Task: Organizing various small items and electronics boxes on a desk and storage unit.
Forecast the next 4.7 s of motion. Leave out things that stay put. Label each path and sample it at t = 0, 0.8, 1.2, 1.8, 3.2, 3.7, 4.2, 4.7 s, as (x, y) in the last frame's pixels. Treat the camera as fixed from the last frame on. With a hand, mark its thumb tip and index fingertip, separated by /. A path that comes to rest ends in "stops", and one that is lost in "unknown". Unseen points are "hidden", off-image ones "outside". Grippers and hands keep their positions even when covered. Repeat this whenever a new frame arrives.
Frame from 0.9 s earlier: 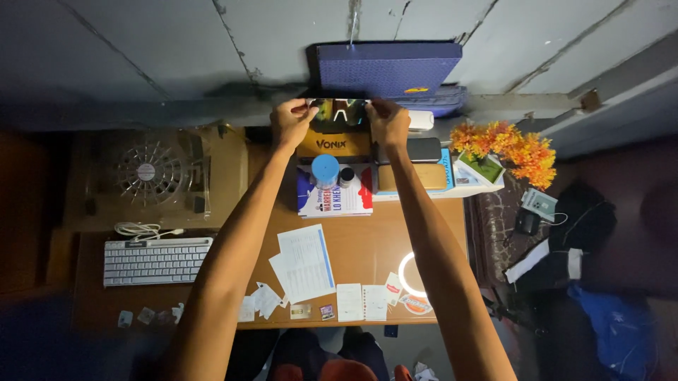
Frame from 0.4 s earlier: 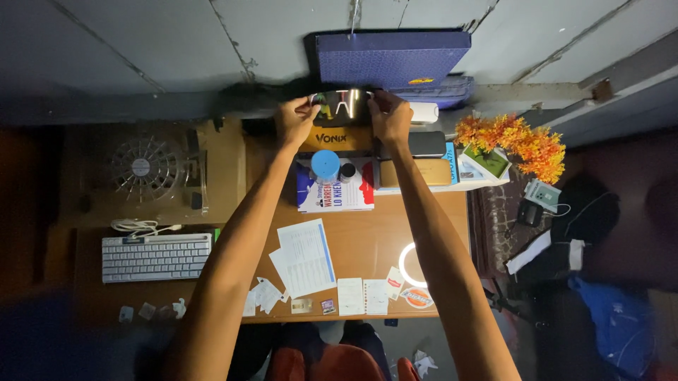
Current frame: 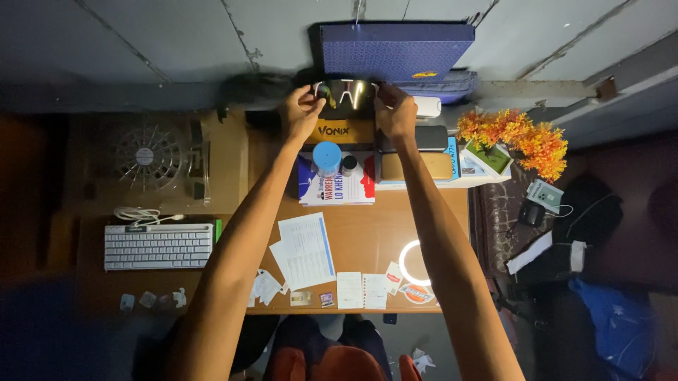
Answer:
white-framed sports sunglasses: (345, 94) (332, 112) (332, 112) (332, 112) hidden hidden hidden hidden
left hand: (323, 99)/(309, 85) (368, 208)/(354, 157) (427, 262)/(438, 216) (446, 348)/(471, 314) outside outside outside outside
right hand: (378, 97)/(383, 84) (386, 203)/(423, 172) (436, 260)/(483, 244) (447, 344)/(496, 341) outside outside outside outside

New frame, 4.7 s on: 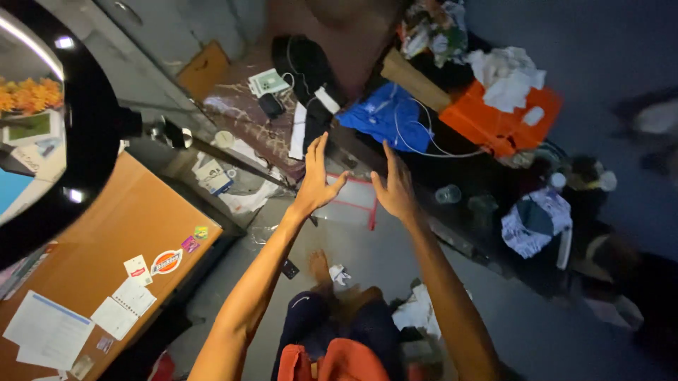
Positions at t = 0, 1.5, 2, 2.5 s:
small black zip case: (271, 106) (299, 86) (305, 99) (337, 165)
left hand: (346, 175)/(324, 134) (313, 117)/(299, 107) (300, 96)/(284, 98) (323, 149)/(321, 150)
right hand: (371, 176)/(386, 143) (301, 97)/(309, 67) (320, 107)/(325, 107) (353, 144)/(343, 152)

